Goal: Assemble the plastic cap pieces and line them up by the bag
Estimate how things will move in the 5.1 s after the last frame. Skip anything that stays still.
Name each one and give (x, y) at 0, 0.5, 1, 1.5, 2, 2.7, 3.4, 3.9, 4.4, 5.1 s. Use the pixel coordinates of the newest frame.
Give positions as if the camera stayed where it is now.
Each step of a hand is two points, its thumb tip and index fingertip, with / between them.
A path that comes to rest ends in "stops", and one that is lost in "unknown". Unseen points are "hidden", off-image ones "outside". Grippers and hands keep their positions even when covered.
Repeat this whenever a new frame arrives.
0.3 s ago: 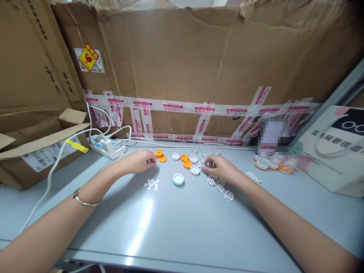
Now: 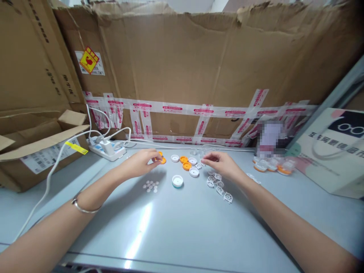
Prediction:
round white plastic insert: (201, 162) (186, 171) (183, 171) (176, 161) (175, 161) (179, 166) (180, 171) (180, 170) hidden hidden
flat white perforated plastic piece: hidden hidden hidden hidden (238, 171) (206, 164) (184, 169) (183, 170) (185, 173) (185, 173)
left hand: (162, 162)/(163, 164) (186, 178)/(189, 166) (184, 172)/(185, 167) (178, 165)/(178, 160) (178, 164)/(177, 160) (180, 171)/(180, 164) (180, 176)/(187, 167) (180, 175)/(184, 167) (183, 178)/(188, 170) (183, 176)/(187, 170)
right hand: (201, 162)/(202, 163) (187, 170)/(183, 168) (186, 169)/(186, 167) unknown

